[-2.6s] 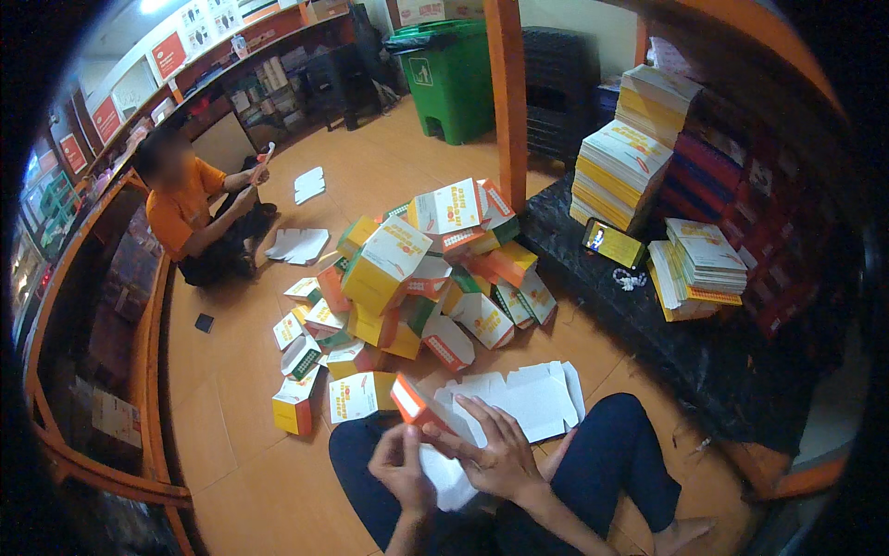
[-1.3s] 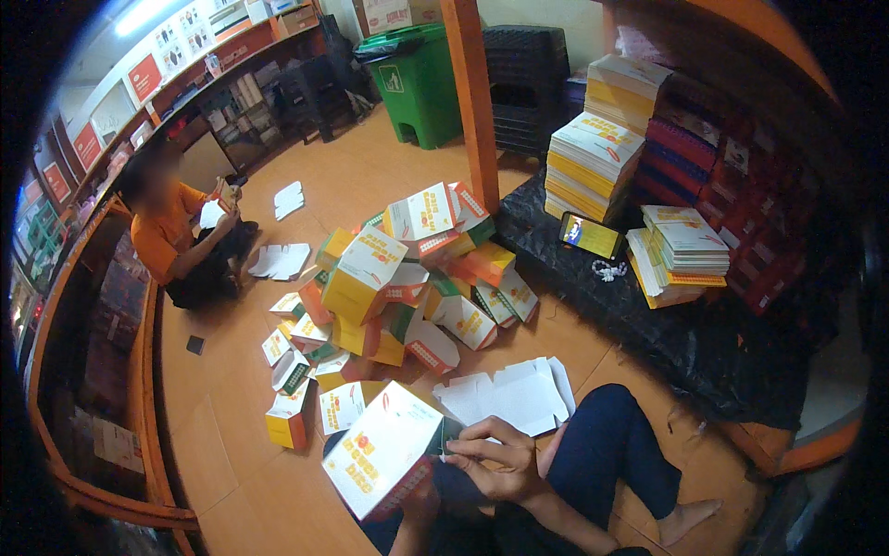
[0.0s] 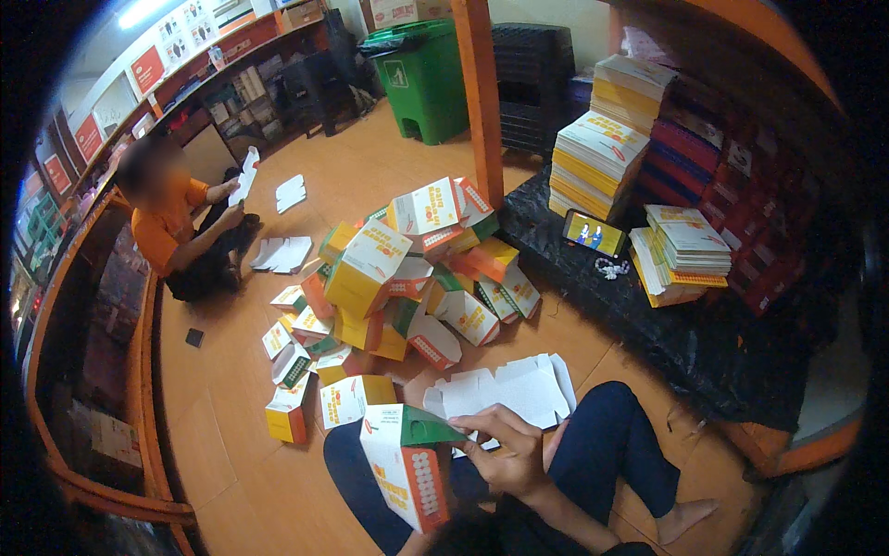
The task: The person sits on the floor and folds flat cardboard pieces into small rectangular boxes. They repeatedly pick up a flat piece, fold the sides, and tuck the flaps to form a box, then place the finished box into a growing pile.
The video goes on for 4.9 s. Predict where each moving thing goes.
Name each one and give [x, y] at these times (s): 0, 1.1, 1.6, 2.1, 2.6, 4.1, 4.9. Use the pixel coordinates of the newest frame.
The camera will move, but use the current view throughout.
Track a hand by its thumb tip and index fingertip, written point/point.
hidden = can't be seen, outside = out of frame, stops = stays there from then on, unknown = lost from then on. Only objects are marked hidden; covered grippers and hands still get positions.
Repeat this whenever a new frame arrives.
printed cardboard food box: [408, 459] [416, 428] [480, 429] [474, 433] [457, 456] [357, 368] [357, 368]
printed cardboard food box: [503, 392] [503, 392] [503, 392] [503, 392] [503, 392] [496, 402] [470, 405]
left hand: [448, 454]/[443, 437] [439, 435]/[437, 422] [461, 489]/[480, 457] [453, 447]/[435, 414] [413, 426]/[415, 422] [358, 436]/[351, 426] [446, 416]/[452, 413]
right hand: [458, 443]/[454, 420] [456, 449]/[453, 432] [522, 383]/[509, 363] [489, 417]/[492, 408] [467, 448]/[467, 414] [423, 435]/[435, 407] [466, 430]/[465, 422]

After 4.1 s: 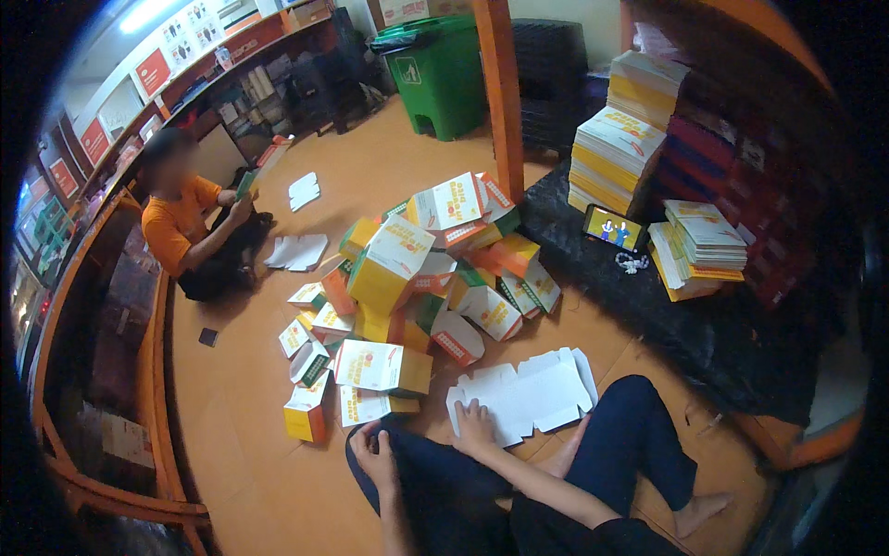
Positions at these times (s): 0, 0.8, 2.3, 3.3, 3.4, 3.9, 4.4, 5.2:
printed cardboard food box: [520, 398] [495, 400] [472, 418] [474, 409] [470, 415] [469, 398] [454, 417] [474, 414]
left hand: [380, 434]/[373, 424] [470, 412]/[475, 409] [490, 437]/[472, 422] [475, 430]/[464, 414] [471, 427]/[458, 411] [518, 443]/[493, 401] [464, 426]/[446, 411] [471, 427]/[450, 404]
right hand: [445, 432]/[457, 404] [491, 426]/[490, 417] [502, 430]/[497, 407] [497, 443]/[489, 426] [492, 446]/[481, 422] [517, 412]/[517, 374] [504, 422]/[493, 399] [483, 445]/[484, 416]

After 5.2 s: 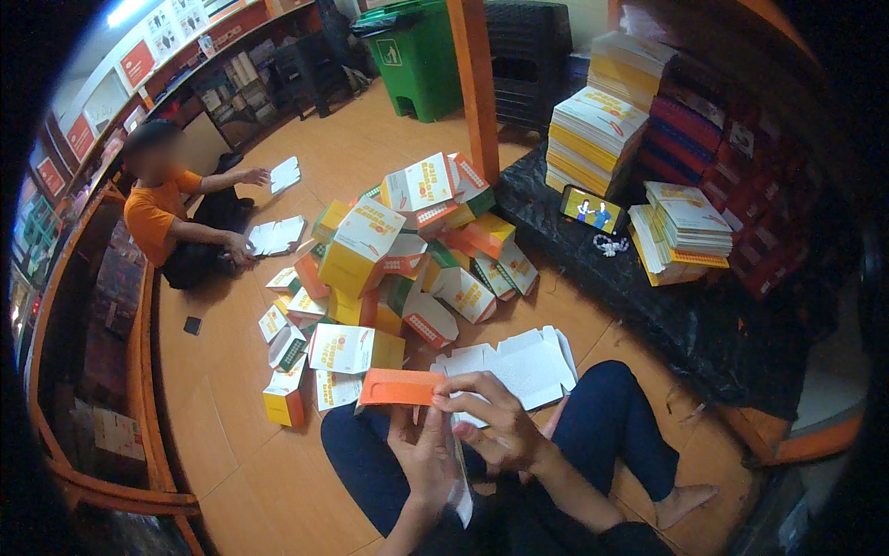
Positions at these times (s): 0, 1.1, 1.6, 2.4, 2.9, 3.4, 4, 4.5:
printed cardboard food box: [414, 400] [377, 441] [395, 432] [418, 387] [433, 409] [432, 412] [428, 410] [426, 391]
left hand: [433, 412]/[414, 388] [445, 429]/[434, 414] [437, 420]/[434, 409] [436, 414]/[432, 393] [360, 414]/[400, 381] [428, 418]/[415, 406] [433, 424]/[426, 419] [429, 422]/[431, 412]
right hand: [444, 430]/[444, 401] [462, 433]/[450, 402] [462, 425]/[452, 406] [462, 429]/[456, 408] [474, 412]/[485, 398] [463, 422]/[461, 412] [450, 429]/[449, 416] [437, 425]/[439, 416]

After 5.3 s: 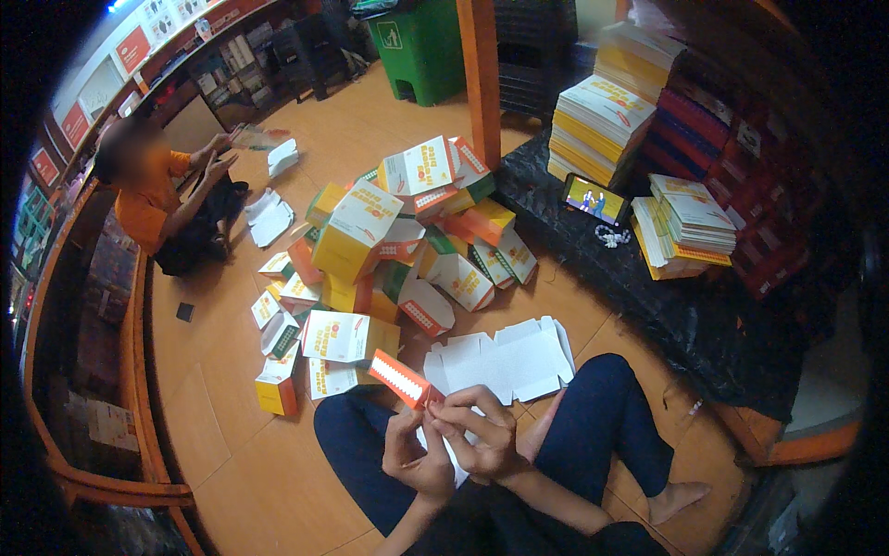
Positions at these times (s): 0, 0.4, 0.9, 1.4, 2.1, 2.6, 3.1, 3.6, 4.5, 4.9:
printed cardboard food box: [417, 392] [390, 393] [399, 396] [369, 434] [370, 420] [395, 418] [406, 444] [402, 437] [410, 377] [477, 399]
left hand: [427, 416]/[422, 410] [396, 406]/[401, 403] [388, 410]/[388, 380] [424, 421]/[402, 408] [418, 434]/[419, 425] [453, 435]/[442, 409] [441, 424]/[425, 401] [439, 426]/[433, 404] [435, 431]/[434, 411] [445, 440]/[444, 406]
right hand: [438, 422]/[433, 404] [421, 428]/[406, 395] [468, 410]/[457, 385] [463, 407]/[470, 398] [439, 431]/[443, 416] [449, 402]/[444, 361] [468, 402]/[456, 378] [462, 409]/[450, 385] [492, 386]/[487, 354] [482, 363]/[476, 347]

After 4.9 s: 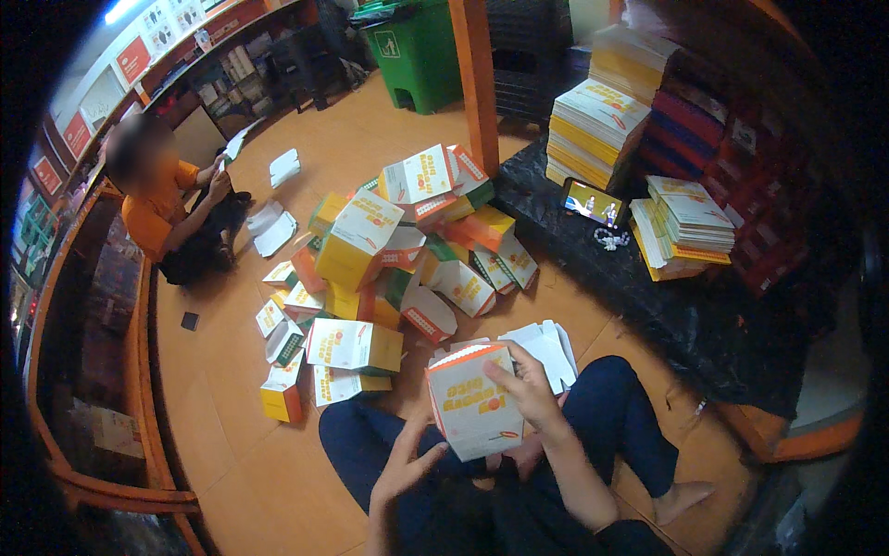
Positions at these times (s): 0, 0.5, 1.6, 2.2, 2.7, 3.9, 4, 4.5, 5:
printed cardboard food box: [475, 400] [463, 446] [446, 413] [308, 338] stops
printed cardboard food box: [535, 352] [535, 352] [535, 352] [535, 352] [477, 371] [426, 425] [426, 428] [319, 389] [296, 378]
left hand: [447, 443]/[446, 411] [422, 405]/[422, 402] [448, 428]/[419, 388] [364, 372]/[338, 373] [404, 404]/[407, 391] [414, 432]/[416, 424] [417, 431]/[421, 422] [437, 415]/[413, 400] [421, 419]/[420, 413]
right hand: [483, 367]/[477, 351] [458, 399]/[459, 391] [471, 411]/[469, 384] [459, 395]/[467, 377] [444, 403]/[455, 383] [450, 409]/[443, 390] [449, 416]/[440, 397] [460, 405]/[447, 380] [435, 428]/[437, 413]

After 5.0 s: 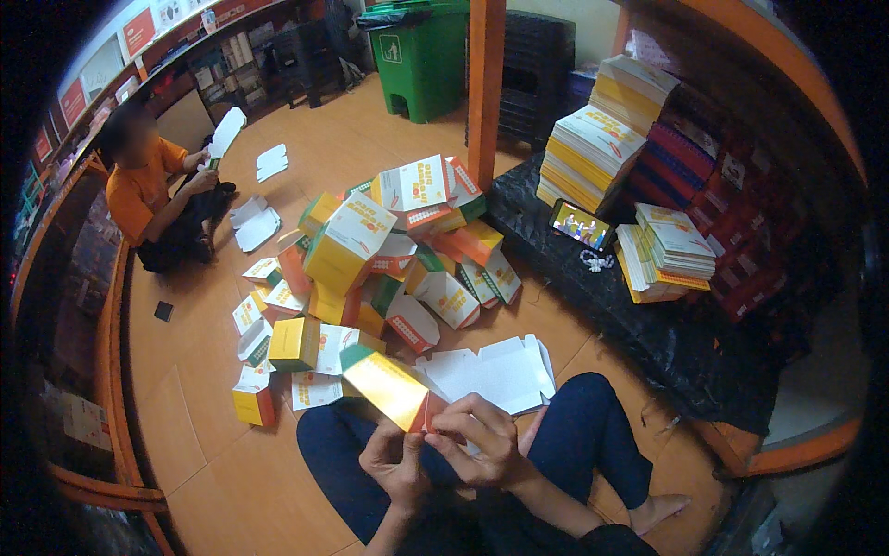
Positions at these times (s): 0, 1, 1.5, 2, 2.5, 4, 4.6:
printed cardboard food box: [393, 389] [383, 413] [378, 401] [385, 403] [402, 390] [430, 396] [430, 381]
left hand: [414, 428]/[412, 422] [462, 450]/[424, 392] [406, 428]/[401, 425] [413, 423]/[393, 402] [420, 417]/[416, 401] [437, 417]/[423, 391] [424, 411]/[414, 386]
right hand: [430, 438]/[433, 422] [440, 423]/[433, 373] [454, 397]/[441, 373] [437, 423]/[419, 399] [441, 419]/[445, 412] [450, 414]/[458, 413] [435, 427]/[444, 414]

